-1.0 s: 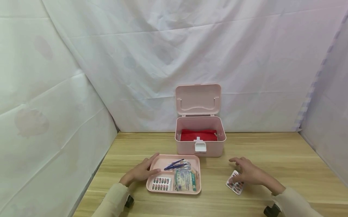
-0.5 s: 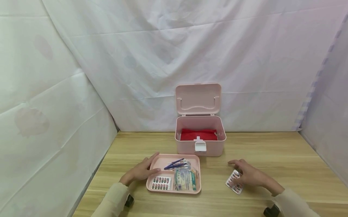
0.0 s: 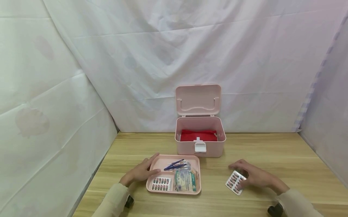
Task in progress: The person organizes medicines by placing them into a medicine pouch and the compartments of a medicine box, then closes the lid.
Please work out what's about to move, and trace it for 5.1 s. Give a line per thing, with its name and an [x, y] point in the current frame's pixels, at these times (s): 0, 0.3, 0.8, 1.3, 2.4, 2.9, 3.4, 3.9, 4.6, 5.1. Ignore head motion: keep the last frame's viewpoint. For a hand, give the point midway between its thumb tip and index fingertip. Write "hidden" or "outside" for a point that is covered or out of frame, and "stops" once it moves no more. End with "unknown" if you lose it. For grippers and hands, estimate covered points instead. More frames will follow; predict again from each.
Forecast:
blister pack of capsules: [236, 183] [235, 183] [234, 181] [233, 178] [229, 178] [221, 177] [207, 179] [192, 176] [172, 173] [164, 177]
right hand: [235, 178] [235, 179] [235, 178] [235, 176] [228, 175] [219, 172] [204, 174] [189, 170] [169, 168] [162, 172]

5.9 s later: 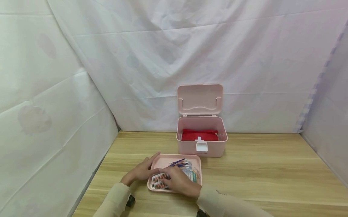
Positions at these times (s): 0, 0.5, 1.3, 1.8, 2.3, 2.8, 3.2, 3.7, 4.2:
left hand: [160, 162] [160, 162] [160, 162] [160, 162] [157, 162] [155, 164] [154, 164] [152, 165] [149, 161]
right hand: [159, 177] [160, 180] [166, 175] [191, 165] [196, 165] [196, 165] [197, 167] [197, 170] [201, 164]

